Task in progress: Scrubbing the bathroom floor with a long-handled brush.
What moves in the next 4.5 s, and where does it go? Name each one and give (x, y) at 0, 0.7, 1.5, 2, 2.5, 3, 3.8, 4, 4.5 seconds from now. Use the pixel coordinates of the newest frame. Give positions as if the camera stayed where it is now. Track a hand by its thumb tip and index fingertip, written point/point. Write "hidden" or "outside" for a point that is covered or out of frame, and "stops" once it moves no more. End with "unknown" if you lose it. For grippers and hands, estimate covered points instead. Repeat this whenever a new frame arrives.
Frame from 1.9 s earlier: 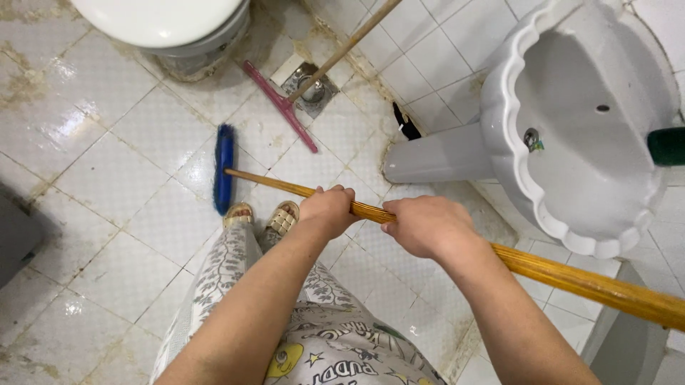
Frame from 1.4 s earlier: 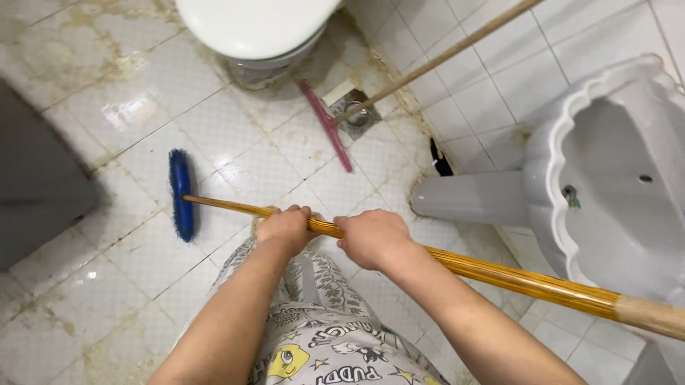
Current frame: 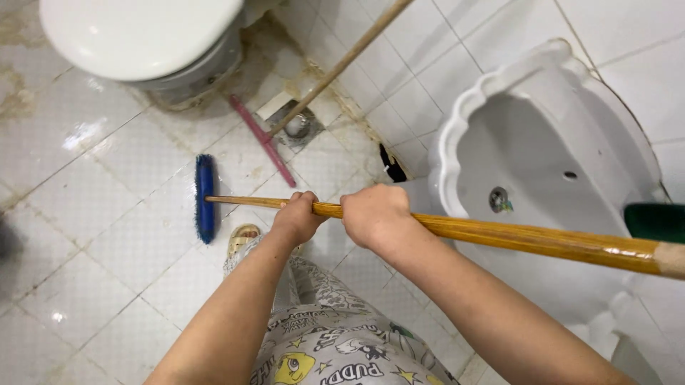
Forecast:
blue scrub brush with long wooden handle: (329, 210) (356, 202) (265, 285) (291, 295) (346, 254) (357, 223) (251, 322) (238, 343) outside
left hand: (329, 216)/(315, 205) (354, 206)/(339, 197) (266, 286)/(255, 280) (294, 291)/(278, 282) (343, 252)/(331, 240) (358, 227)/(339, 217) (251, 323)/(242, 320) (241, 341)/(229, 341) outside
right hand: (350, 221)/(351, 211) (382, 218)/(374, 205) (291, 290)/(284, 280) (320, 309)/(317, 302) (378, 277)/(376, 270) (382, 236)/(376, 225) (270, 320)/(261, 317) (252, 351)/(239, 344) outside

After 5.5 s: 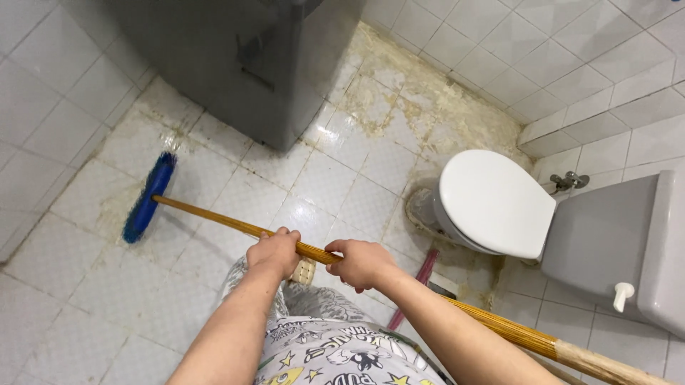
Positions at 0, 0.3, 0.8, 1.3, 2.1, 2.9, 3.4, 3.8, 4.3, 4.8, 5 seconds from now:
blue scrub brush with long wooden handle: (312, 252) (299, 215) (236, 139) (211, 98) (271, 160) (372, 262) (459, 292) (441, 279) (321, 224) (191, 176) (175, 163)
left hand: (298, 258)/(297, 243) (290, 220)/(286, 211) (227, 149)/(230, 142) (212, 108)/(213, 99) (269, 169)/(272, 160) (365, 267)/(362, 251) (451, 301)/(444, 282) (431, 286)/(423, 269) (311, 229)/(310, 218) (185, 182)/(187, 172) (169, 168)/(175, 160)
right hand: (329, 269)/(327, 252) (315, 224)/(305, 202) (240, 136)/(238, 128) (206, 92)/(202, 88) (271, 154)/(271, 149) (383, 272)/(377, 256) (478, 306)/(468, 288) (460, 297)/(447, 277) (325, 233)/(326, 214) (183, 180)/(191, 167) (165, 162)/(172, 152)

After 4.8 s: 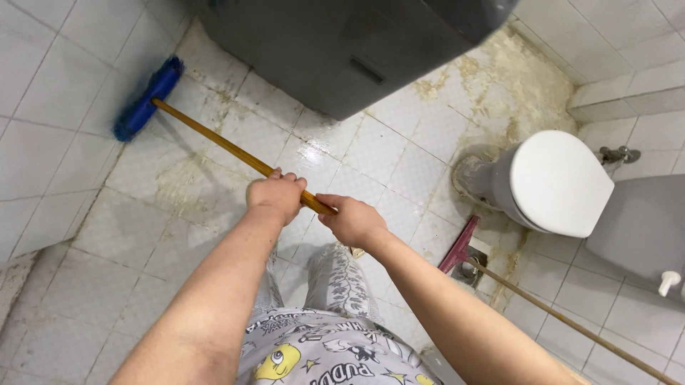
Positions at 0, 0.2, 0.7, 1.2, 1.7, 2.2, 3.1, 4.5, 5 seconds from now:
blue scrub brush with long wooden handle: (312, 202) (294, 187) (297, 193) (360, 240) (446, 322) (516, 382) (407, 323) (298, 318) outside
left hand: (300, 203)/(296, 189) (282, 188)/(282, 175) (279, 197)/(289, 183) (342, 241)/(347, 227) (433, 314)/(430, 301) (497, 371)/(494, 355) (394, 319)/(388, 306) (301, 318)/(289, 289) outside/(373, 355)
right hand: (321, 218)/(318, 196) (299, 198)/(297, 180) (303, 204)/(299, 186) (373, 261)/(368, 238) (462, 350)/(460, 325) outside (425, 358)/(414, 324) (305, 349)/(302, 322) outside

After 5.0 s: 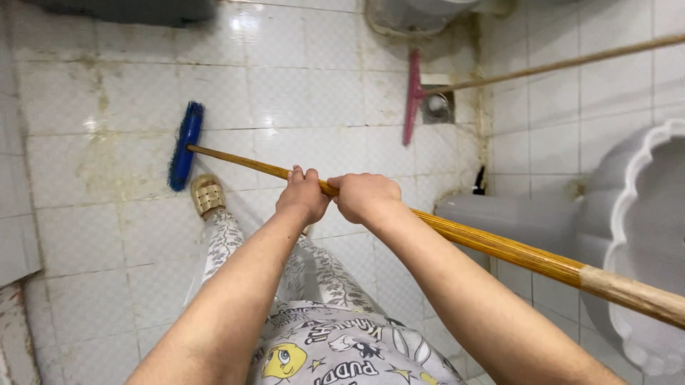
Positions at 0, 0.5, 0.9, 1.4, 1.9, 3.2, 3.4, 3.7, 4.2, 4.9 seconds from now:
blue scrub brush with long wooden handle: (326, 188) (408, 189) (385, 180) (200, 206) (88, 241) (253, 252) (299, 255) (352, 257) (404, 256) (289, 272)
left hand: (332, 193)/(312, 177) (410, 197)/(393, 179) (386, 182)/(371, 174) (208, 208)/(197, 197) (103, 244)/(97, 231) (258, 251)/(248, 237) (302, 255)/(290, 242) (354, 255)/(341, 243) (392, 253)/(387, 241) (291, 264)/(280, 259)
right hand: (338, 200)/(330, 184) (441, 202)/(417, 193) (401, 195)/(385, 185) (195, 222)/(192, 205) (67, 259)/(72, 243) (266, 271)/(248, 262) (311, 273)/(297, 261) (367, 277)/(353, 259) (428, 277)/(406, 262) (296, 298)/(285, 282)

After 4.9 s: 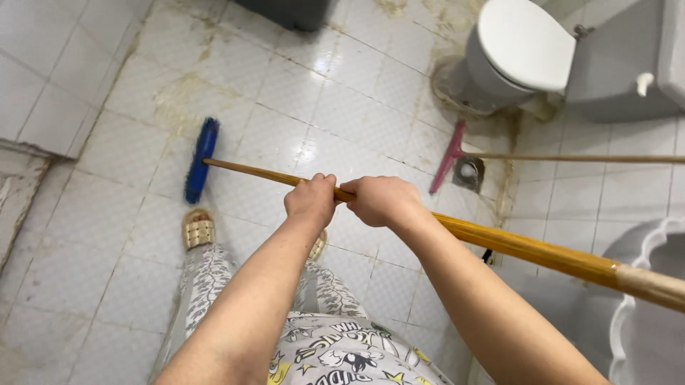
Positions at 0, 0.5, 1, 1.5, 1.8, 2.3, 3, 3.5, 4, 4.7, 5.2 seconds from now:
blue scrub brush with long wooden handle: (341, 195) (192, 190) (147, 178) (207, 217) (281, 252) (361, 295) (367, 310) (217, 302) (87, 306) (88, 314) (179, 331)
left hand: (339, 197)/(330, 191) (195, 197)/(193, 187) (157, 187)/(155, 177) (211, 223)/(212, 213) (279, 256)/(280, 242) (357, 292)/(353, 279) (360, 308)/(358, 296) (217, 295)/(218, 287) (86, 307)/(89, 290) (94, 314)/(103, 298) (179, 329)/(189, 312)
right hand: (349, 205)/(340, 195) (180, 194)/(185, 187) (129, 178)/(135, 170) (201, 228)/(201, 218) (286, 268)/(281, 253) (370, 320)/(366, 298) (391, 342)/(376, 326) (213, 336)/(210, 325) (66, 332)/(79, 303) (68, 340)/(71, 321) (169, 359)/(176, 332)

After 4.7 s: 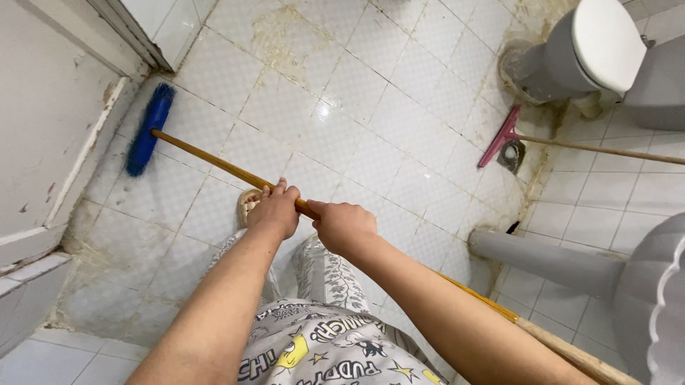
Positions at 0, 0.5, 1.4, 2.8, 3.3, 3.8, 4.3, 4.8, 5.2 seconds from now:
blue scrub brush with long wooden handle: (305, 207) (373, 233) (506, 282) (277, 242) (279, 247) (364, 267) (450, 297) (488, 314) (442, 290)
left hand: (296, 210)/(296, 199) (362, 234)/(363, 223) (493, 279)/(485, 265) (260, 243)/(262, 233) (268, 247)/(268, 237) (347, 267)/(349, 255) (432, 292)/(431, 282) (466, 306)/(464, 294) (419, 287)/(416, 276)
right hand: (318, 222)/(306, 209) (390, 249)/(381, 232) (532, 305)/(518, 287) (288, 261)/(281, 241) (294, 267)/(282, 247) (382, 285)/(371, 266) (471, 319)/(461, 298) (518, 344)/(502, 319) (468, 316)/(453, 292)

